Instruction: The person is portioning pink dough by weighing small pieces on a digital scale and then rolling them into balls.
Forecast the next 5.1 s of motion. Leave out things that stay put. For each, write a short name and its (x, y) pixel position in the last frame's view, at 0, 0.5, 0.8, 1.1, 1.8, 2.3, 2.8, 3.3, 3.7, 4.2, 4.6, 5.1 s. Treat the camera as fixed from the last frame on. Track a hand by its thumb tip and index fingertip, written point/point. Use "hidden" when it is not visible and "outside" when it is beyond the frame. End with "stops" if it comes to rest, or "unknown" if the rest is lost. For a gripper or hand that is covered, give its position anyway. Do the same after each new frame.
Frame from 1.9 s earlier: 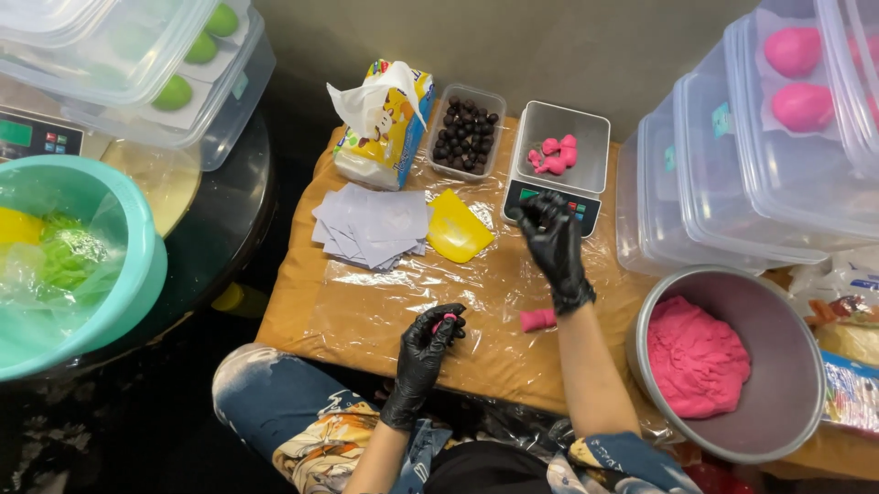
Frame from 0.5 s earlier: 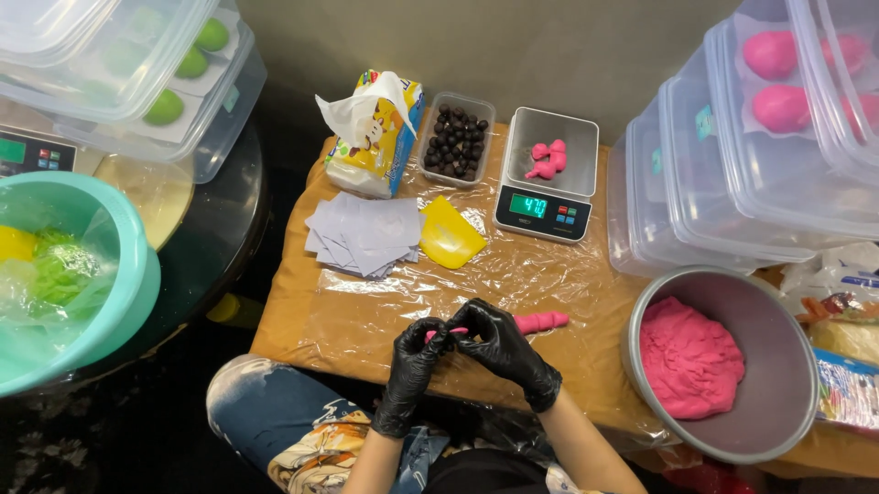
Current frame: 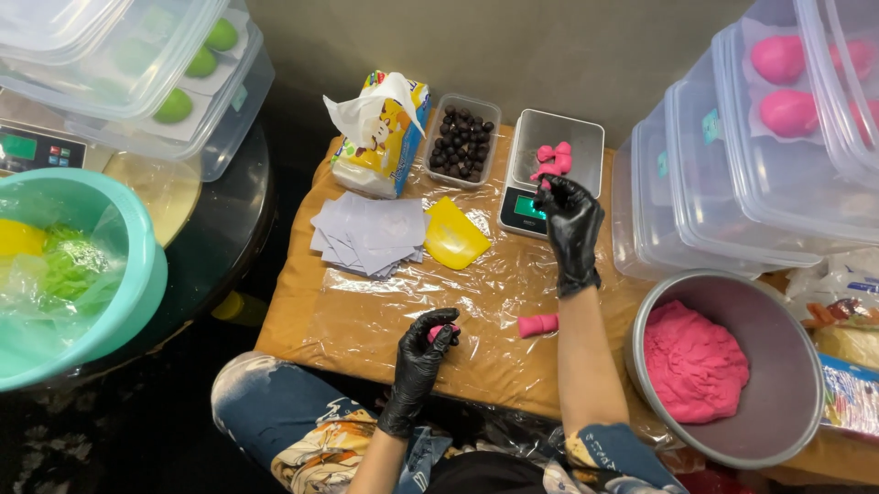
left hand: (453, 322)/(453, 311) (448, 328)/(455, 322) (449, 325)/(456, 322) (452, 324)/(454, 310) (456, 327)/(457, 321) (458, 330)/(461, 327) (456, 326)/(460, 323) (455, 326)/(459, 322) (455, 326)/(459, 322) (454, 324)/(458, 321) stops
right hand: (530, 184)/(537, 184) (557, 151)/(546, 159) (606, 171)/(595, 169) (575, 227)/(570, 229) (451, 331)/(449, 321) (494, 287)/(487, 279) (584, 183)/(596, 188) (569, 178)/(570, 168) (568, 173)/(570, 168) (592, 180)/(590, 173) (589, 186)/(590, 178) (566, 183)/(571, 179)

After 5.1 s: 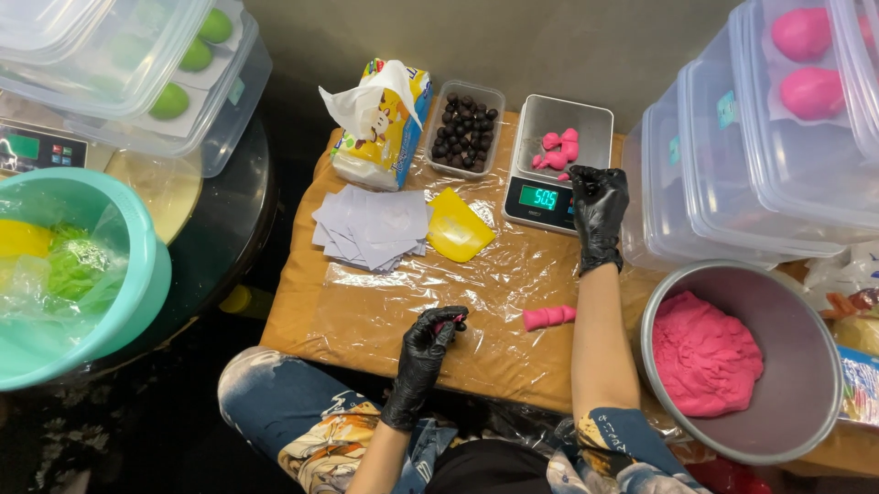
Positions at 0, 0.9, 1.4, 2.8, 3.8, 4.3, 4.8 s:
small pink dough piece: (442, 327) (439, 325) (442, 333) (446, 326) (451, 326) (435, 315) (419, 305)
medium pink dough piece: (548, 317) (548, 317) (548, 317) (548, 317) (553, 319) (564, 311) (433, 298)
left hand: (454, 321)/(461, 310) (456, 320)/(450, 307) (464, 330)/(455, 321) (462, 319)/(464, 306) (463, 324)/(465, 321) (431, 305)/(442, 287) (422, 308)/(418, 280)
right hand: (575, 171)/(580, 168) (451, 325)/(451, 317) (461, 315)/(463, 304) (606, 171)/(603, 166) (535, 315)/(553, 292) (556, 305)/(562, 294) (445, 297)/(439, 287)

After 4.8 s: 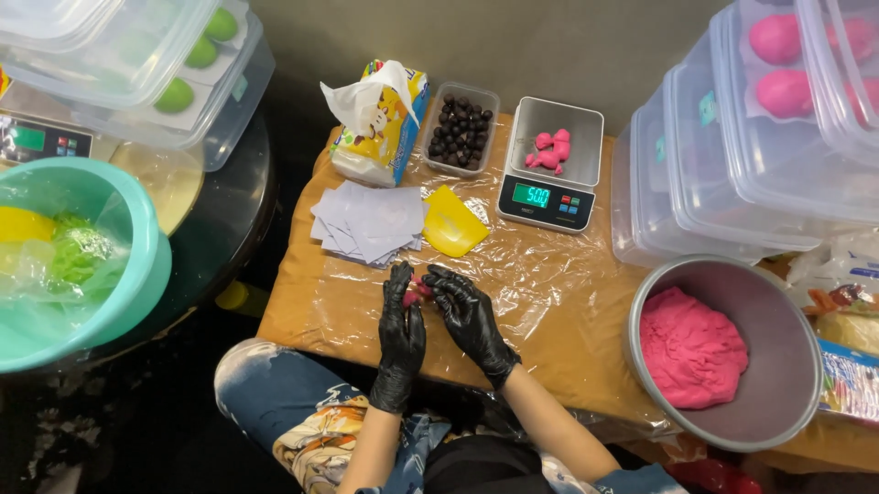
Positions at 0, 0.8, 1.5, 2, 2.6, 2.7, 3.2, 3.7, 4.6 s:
large pink dough portion: (549, 151) (550, 146) (580, 167) (556, 269) (518, 305) (521, 301) (534, 283) (529, 284) (533, 309)
left hand: (413, 297)/(409, 270) (409, 296)/(401, 272) (410, 295)/(402, 271) (413, 295)/(401, 273) (416, 296)/(404, 275) (415, 296)/(404, 275) (406, 298)/(398, 280) (407, 311)/(400, 292) (432, 352)/(435, 330)
right hand: (436, 287)/(430, 277) (554, 136)/(556, 126) (583, 155)/(585, 150) (564, 243)/(561, 236) (511, 310)/(513, 288) (519, 277)/(535, 257) (500, 280)/(548, 250) (503, 292)/(547, 252) (501, 332)/(536, 291)

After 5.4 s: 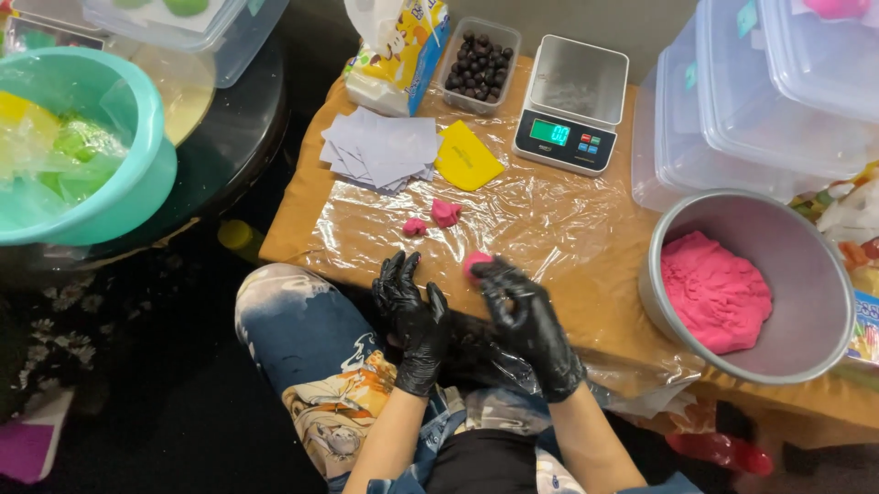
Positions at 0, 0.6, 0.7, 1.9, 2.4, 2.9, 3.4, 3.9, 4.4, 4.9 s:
large pink dough portion: (478, 268) hidden hidden (503, 258) (501, 252) stops
left hand: (431, 285)/(417, 255) (432, 289)/(421, 257) (431, 290)/(421, 259) (467, 277)/(476, 252) (497, 279)/(506, 234) (491, 282)/(498, 241) (480, 276)/(483, 236) (474, 305)/(475, 257) (425, 296)/(465, 242) (486, 291)/(485, 260)
right hand: (486, 280)/(474, 263) (443, 234)/(470, 205) (445, 245)/(471, 214) (507, 266)/(506, 231) (511, 255)/(511, 242) (516, 252)/(519, 241) (515, 257)/(511, 243) (501, 251)/(504, 254) (517, 250)/(508, 234) (493, 251)/(496, 247)

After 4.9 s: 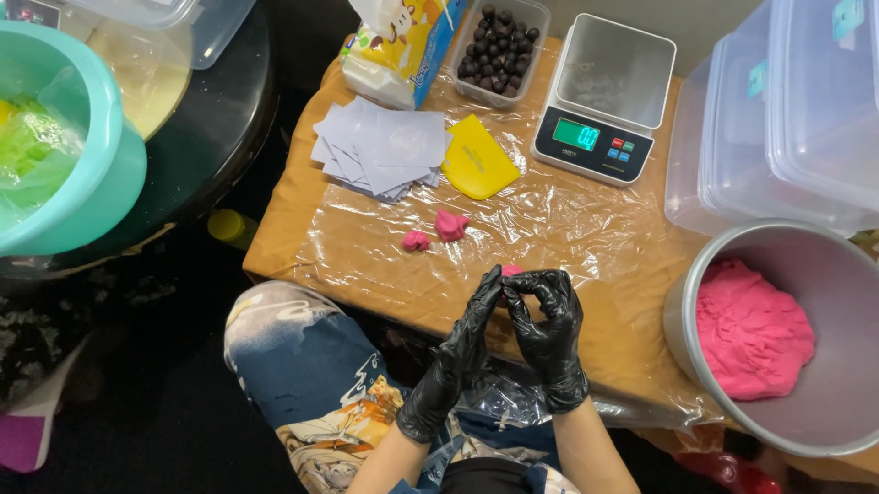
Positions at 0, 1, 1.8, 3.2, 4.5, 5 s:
large pink dough portion: (512, 279) hidden (552, 261) (557, 258) (560, 270) (559, 260)
left hand: (494, 320)/(494, 282) (470, 311)/(459, 268) (463, 311)/(456, 267) (463, 310)/(456, 267) (479, 304)/(479, 266) (481, 301)/(481, 265)
right hand: (504, 284)/(507, 280) (482, 278)/(477, 245) (521, 258)/(575, 212) (522, 259)/(574, 211) (532, 280)/(575, 233) (523, 266)/(581, 216)

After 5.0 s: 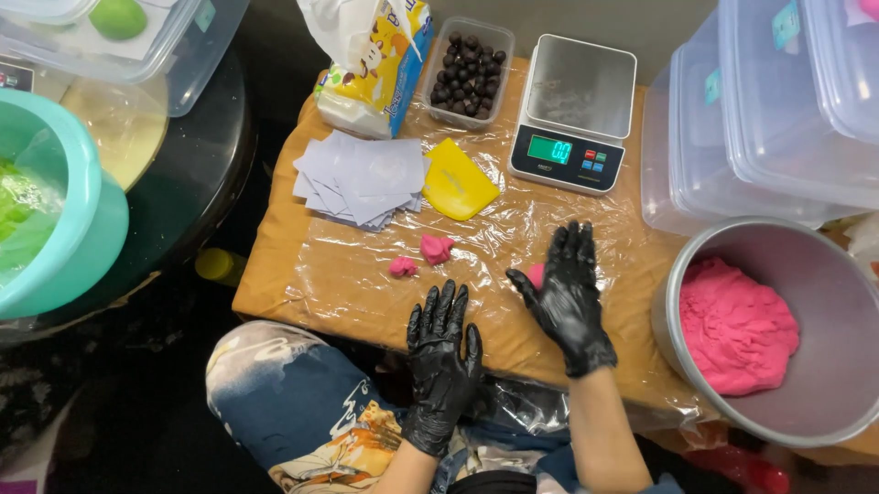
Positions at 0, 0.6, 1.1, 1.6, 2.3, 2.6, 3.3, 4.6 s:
large pink dough portion: (541, 276) (541, 287) (541, 296) hidden hidden hidden (490, 302) hidden
right hand: (507, 285)/(559, 230) (506, 302)/(524, 251) (503, 317)/(543, 254) (513, 337)/(515, 284) (488, 333)/(485, 285) (499, 276)/(511, 234) (478, 323)/(467, 276) (489, 325)/(478, 282)

